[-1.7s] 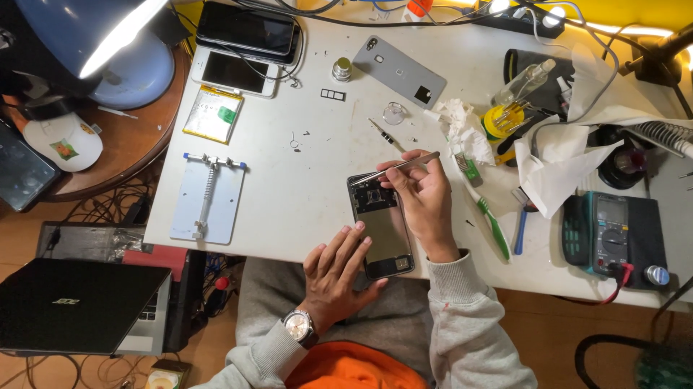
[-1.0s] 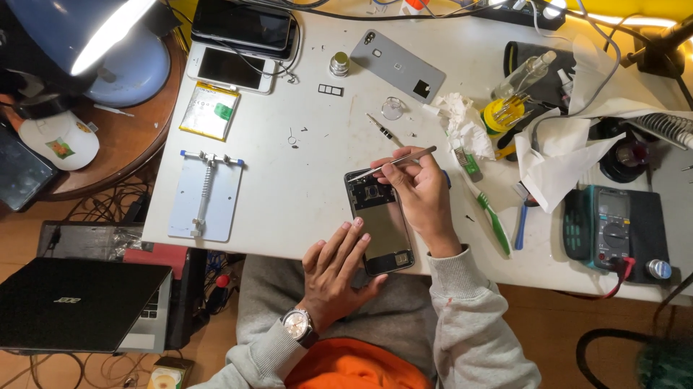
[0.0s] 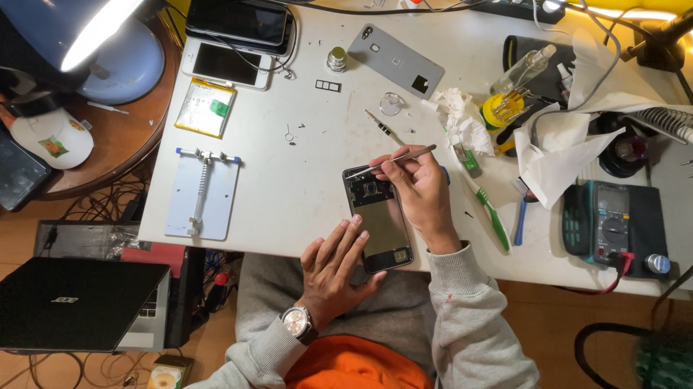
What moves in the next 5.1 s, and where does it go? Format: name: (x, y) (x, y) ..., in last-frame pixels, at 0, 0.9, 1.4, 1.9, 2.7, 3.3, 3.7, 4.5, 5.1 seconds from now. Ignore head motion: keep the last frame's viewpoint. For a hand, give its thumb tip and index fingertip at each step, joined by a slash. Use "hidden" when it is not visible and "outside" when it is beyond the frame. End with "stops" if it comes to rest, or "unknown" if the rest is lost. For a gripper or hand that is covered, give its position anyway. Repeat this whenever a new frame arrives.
right hand: (386, 163)/(393, 159) (385, 163)/(393, 159) (386, 162)/(393, 158) (386, 163)/(392, 158) (390, 164)/(397, 160) (387, 164)/(394, 160) (386, 165)/(392, 161) (391, 169)/(399, 164) (389, 174)/(417, 157)

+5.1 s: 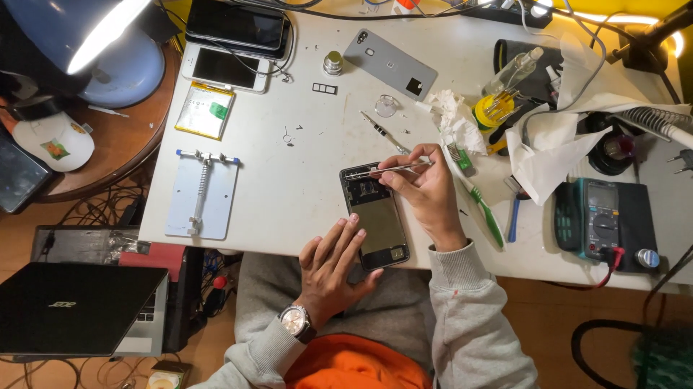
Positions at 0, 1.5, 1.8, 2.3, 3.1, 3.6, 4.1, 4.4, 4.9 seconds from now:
metal tweezers: (392, 169) (388, 171) (387, 171) (386, 173) stops
right hand: (385, 173)/(412, 156) (391, 175)/(395, 175) (389, 169)/(387, 170) (387, 172)/(389, 176) (378, 180)/(376, 177) (374, 176)/(374, 172) (374, 176)/(376, 173) (372, 180)/(377, 175) (375, 180)/(386, 173)

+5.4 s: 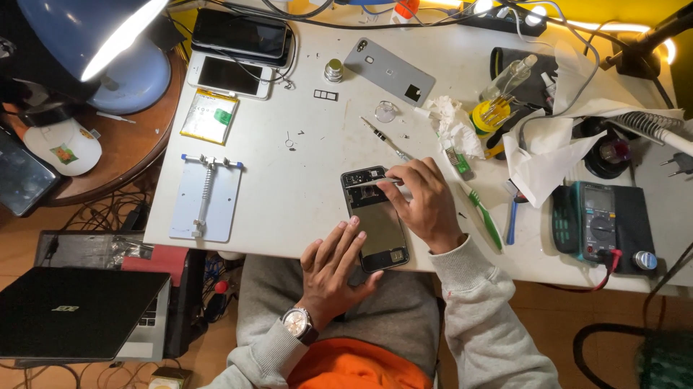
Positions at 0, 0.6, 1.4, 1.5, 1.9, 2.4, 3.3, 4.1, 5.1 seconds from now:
right hand: (379, 185)/(390, 177) (382, 182)/(380, 166) (380, 183)/(385, 179) (381, 184)/(390, 184) (384, 185)/(403, 185) (384, 188)/(391, 181) (407, 176)/(399, 164) (408, 171)/(410, 158) (395, 176)/(408, 158)

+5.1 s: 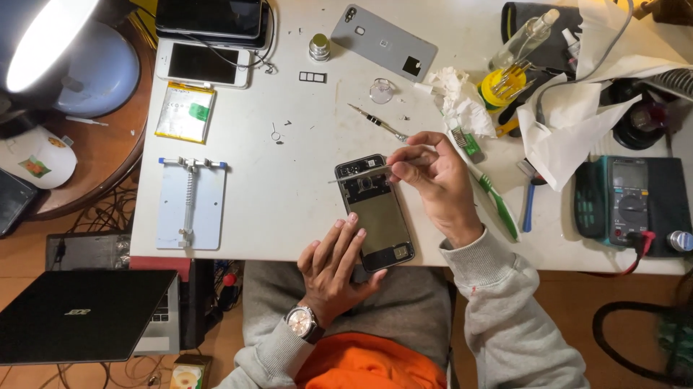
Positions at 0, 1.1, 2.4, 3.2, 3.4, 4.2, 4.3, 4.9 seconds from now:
metal tweezers: (379, 170) (388, 175) (440, 147) (461, 144) (460, 145) (450, 153) (436, 166) (442, 174)
opened black smartphone: (375, 212) (366, 216) (365, 216) (356, 212) (354, 214) (332, 203) (335, 202) (338, 201)
left hand: (384, 266)/(363, 231) (332, 203)/(334, 201) (379, 238)/(371, 190) (373, 239)/(334, 198) (370, 240)/(346, 210) (363, 241)/(354, 213) stops
right hand: (395, 168)/(409, 144) (401, 167)/(397, 162) (443, 141)/(446, 136) (450, 144)/(466, 135) (446, 146)/(463, 140) (430, 156)/(438, 147) (424, 169)/(432, 158) (421, 182)/(441, 157)

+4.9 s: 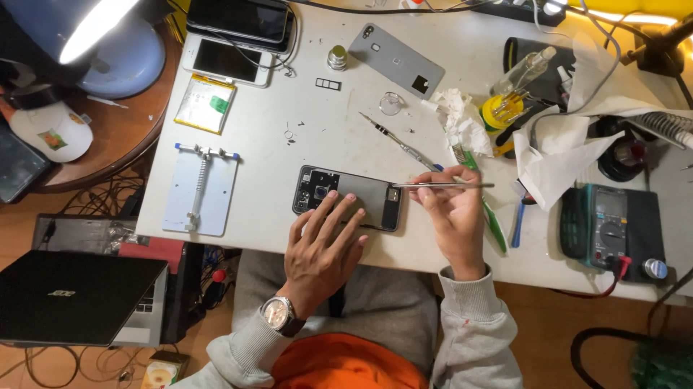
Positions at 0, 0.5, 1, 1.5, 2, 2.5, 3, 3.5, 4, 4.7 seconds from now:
metal tweezers: (444, 185) (443, 161) (441, 161) (436, 161) (434, 165) (410, 152) (416, 162) (411, 165) (461, 197) (417, 211)
left hand: (366, 237)/(364, 212) (364, 236)/(362, 211) (363, 234)/(363, 211) (361, 234)/(362, 213) (361, 233)/(363, 213) (361, 234)/(362, 212) (359, 234)/(361, 212) (359, 234)/(360, 213) (356, 227)/(350, 207) (354, 232)/(360, 211)
right hand: (425, 190)/(444, 169) (424, 173)/(439, 144) (422, 173)/(433, 145) (418, 175)/(427, 148) (415, 176)/(420, 164) (394, 167)/(401, 148) (405, 172)/(432, 129) (403, 160)/(420, 133) (463, 194)/(479, 198) (415, 217)/(429, 214)

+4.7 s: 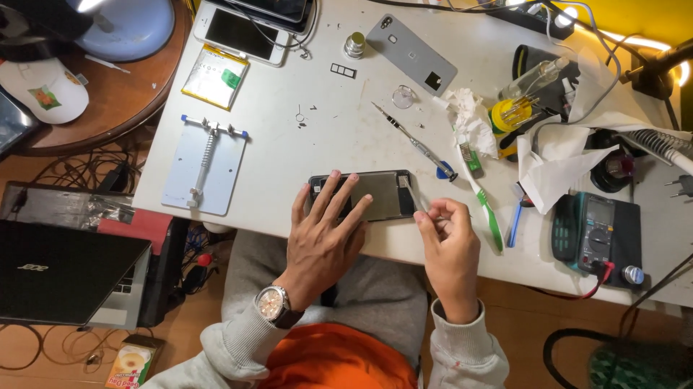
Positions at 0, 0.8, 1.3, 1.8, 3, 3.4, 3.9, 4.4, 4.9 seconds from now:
metal tweezers: (423, 204) (405, 186) (380, 181) (374, 177) (371, 178) (370, 182) (366, 179) (369, 181) (361, 180)
opened black smartphone: (362, 197) (372, 208) (378, 204) (378, 204) (385, 205) stops
left hand: (362, 220)/(370, 199) (379, 244)/(374, 212) (393, 259)/(394, 241) (386, 251)/(381, 224) stops
right hand: (422, 210)/(435, 208) (411, 194)/(407, 181) (385, 188)/(378, 178) (377, 179)/(368, 170) (378, 185)/(373, 179) (382, 177)/(377, 181) (376, 172)/(379, 184) (375, 179)/(374, 182) (375, 172)/(369, 177)

